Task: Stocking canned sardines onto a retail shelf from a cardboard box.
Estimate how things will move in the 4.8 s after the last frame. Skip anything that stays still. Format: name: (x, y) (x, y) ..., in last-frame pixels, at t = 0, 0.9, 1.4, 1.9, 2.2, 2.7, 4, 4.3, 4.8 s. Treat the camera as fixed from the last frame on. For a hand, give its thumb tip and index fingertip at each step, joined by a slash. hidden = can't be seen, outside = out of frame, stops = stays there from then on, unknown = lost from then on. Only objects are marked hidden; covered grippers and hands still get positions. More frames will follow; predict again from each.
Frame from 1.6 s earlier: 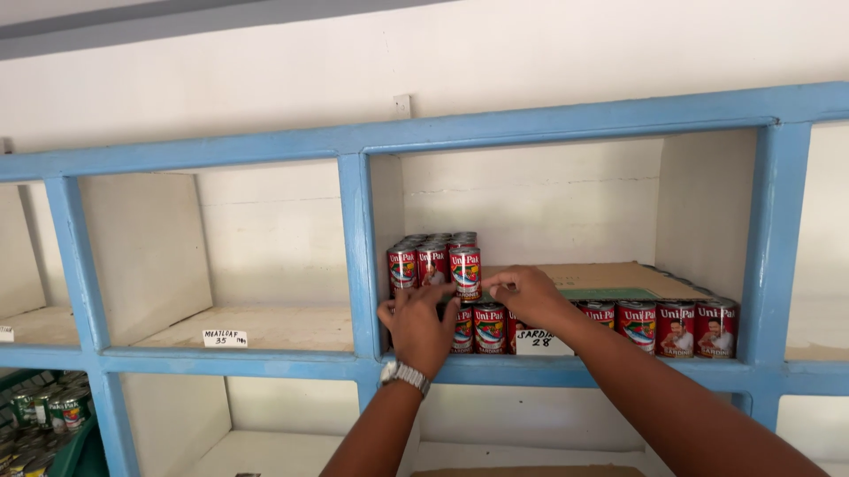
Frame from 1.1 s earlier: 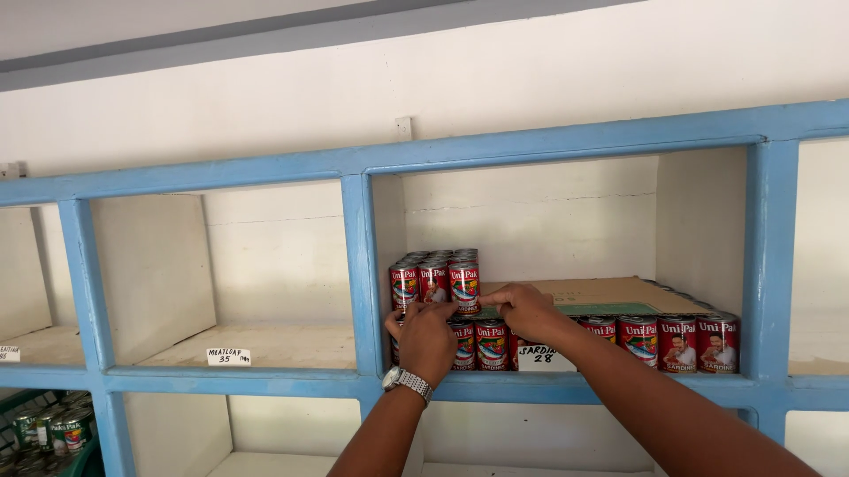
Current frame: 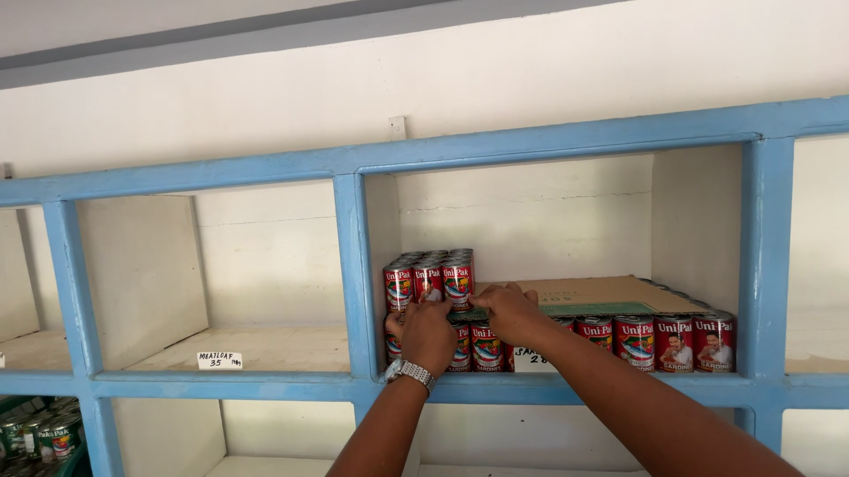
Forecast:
red Uni-Pak sardine can: (458, 284) (419, 320) stops
left hand: (441, 326)/(452, 304) outside/(512, 450) outside outside outside outside outside outside outside
right hand: (498, 317)/(469, 304) (581, 439)/(548, 418) outside outside outside outside outside outside outside

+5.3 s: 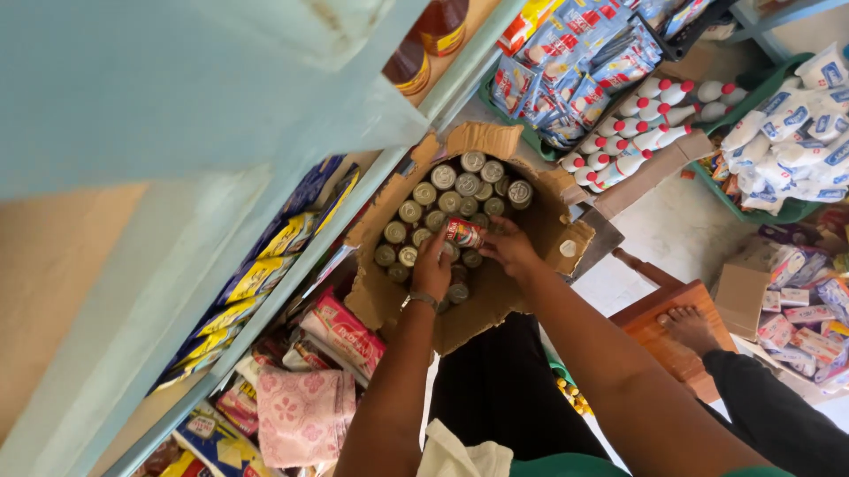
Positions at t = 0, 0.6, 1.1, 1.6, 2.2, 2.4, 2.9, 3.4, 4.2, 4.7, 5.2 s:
red Uni-Pak sardine can: (463, 233) (441, 297) (418, 378) (390, 446) outside outside outside hidden hidden hidden hidden
left hand: (447, 254)/(443, 226) (430, 302)/(409, 275) (418, 402)/(404, 371) (399, 475)/(376, 427) outside outside outside unknown
right hand: (484, 231)/(490, 221) (459, 309)/(450, 287) (444, 386)/(437, 367) (414, 473)/(412, 443) outside/(373, 456) outside outside unknown

